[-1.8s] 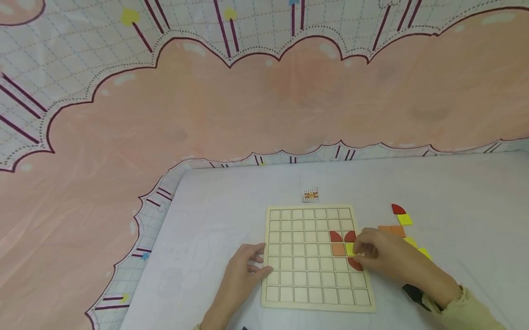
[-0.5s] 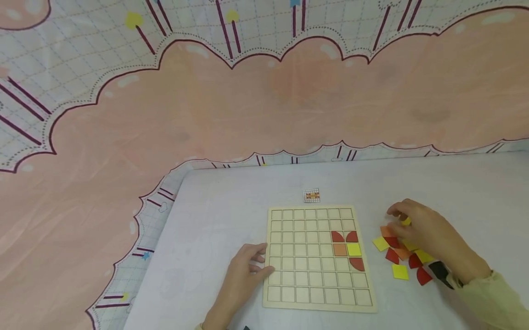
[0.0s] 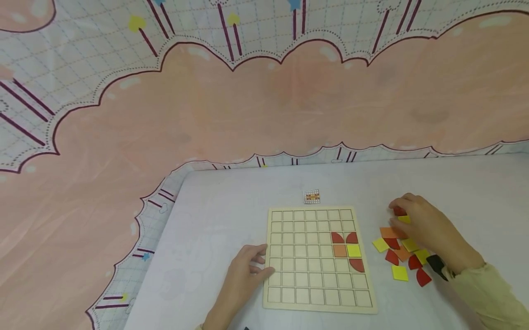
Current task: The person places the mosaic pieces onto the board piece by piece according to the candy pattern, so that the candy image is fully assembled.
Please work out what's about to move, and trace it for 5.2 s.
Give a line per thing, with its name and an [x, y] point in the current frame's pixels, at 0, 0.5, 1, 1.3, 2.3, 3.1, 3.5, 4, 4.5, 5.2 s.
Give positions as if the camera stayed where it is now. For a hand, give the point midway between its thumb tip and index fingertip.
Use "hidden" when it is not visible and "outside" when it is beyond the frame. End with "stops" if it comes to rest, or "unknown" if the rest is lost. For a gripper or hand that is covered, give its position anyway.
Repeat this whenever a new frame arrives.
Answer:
red quarter-circle tile: [399, 212] [399, 211] [397, 213] [394, 212] [376, 223] [355, 238] [352, 244] [347, 247] [343, 250] [343, 262]
right hand: [383, 218] [386, 217] [383, 220] [385, 216] [366, 226] [346, 241] [344, 245] [341, 248] [339, 252] [336, 266]

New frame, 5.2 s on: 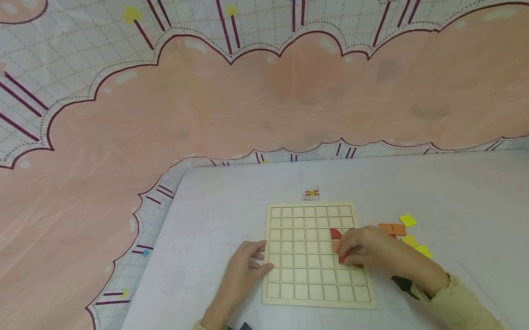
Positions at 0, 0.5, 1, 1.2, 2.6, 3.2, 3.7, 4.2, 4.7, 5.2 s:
right hand: [335, 263] [334, 266] [333, 264] [334, 264] [350, 255] [363, 246] [370, 242] [373, 238] [375, 235] [382, 229]

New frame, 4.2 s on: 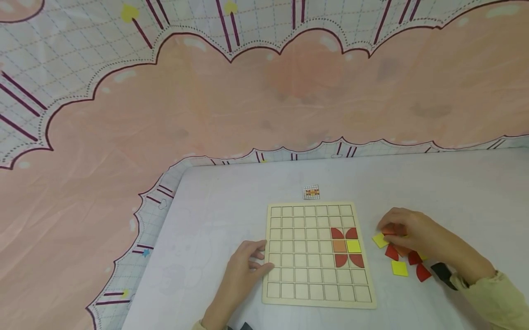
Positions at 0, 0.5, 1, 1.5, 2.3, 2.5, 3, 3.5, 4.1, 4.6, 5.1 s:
yellow square tile: [408, 219] [408, 219] [408, 219] [408, 218] [415, 220] [408, 217] [395, 220] [377, 224] [356, 226] [341, 228] [331, 229]
right hand: [374, 237] [376, 234] [384, 228] [390, 223] [402, 224] [399, 221] [387, 222] [367, 227] [349, 227] [334, 227] [325, 227]

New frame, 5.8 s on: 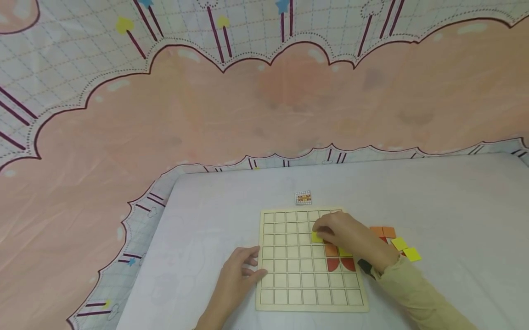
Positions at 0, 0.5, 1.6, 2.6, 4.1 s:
right hand: [310, 234] [311, 237] [328, 234] [357, 239] [365, 236]

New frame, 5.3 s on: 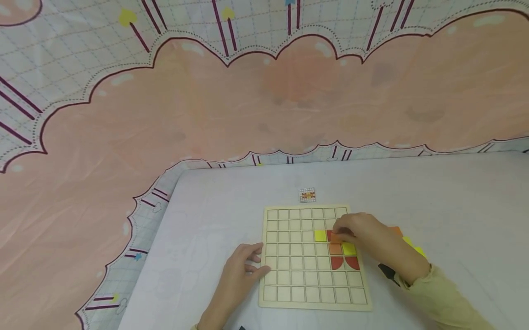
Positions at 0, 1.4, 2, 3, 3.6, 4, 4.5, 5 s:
orange square tile: [336, 237] [322, 249] stops
right hand: [329, 239] [317, 247] [314, 249] [343, 242] [360, 246] [362, 248] [361, 244] [361, 238]

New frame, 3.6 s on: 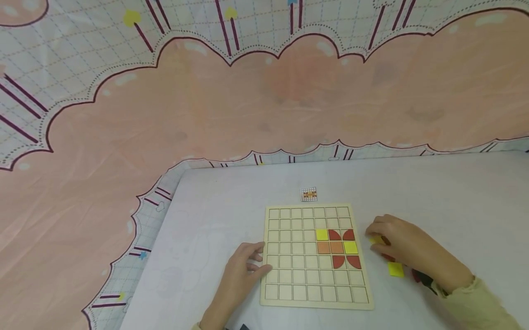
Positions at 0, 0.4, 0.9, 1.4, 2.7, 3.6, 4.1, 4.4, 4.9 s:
yellow square tile: [377, 240] [377, 240] [376, 241] [374, 239] [342, 247] [328, 257] [326, 260] stops
right hand: [361, 245] [364, 247] [363, 243] [363, 237] [333, 248] [319, 256] [317, 256] [320, 259] [316, 260]

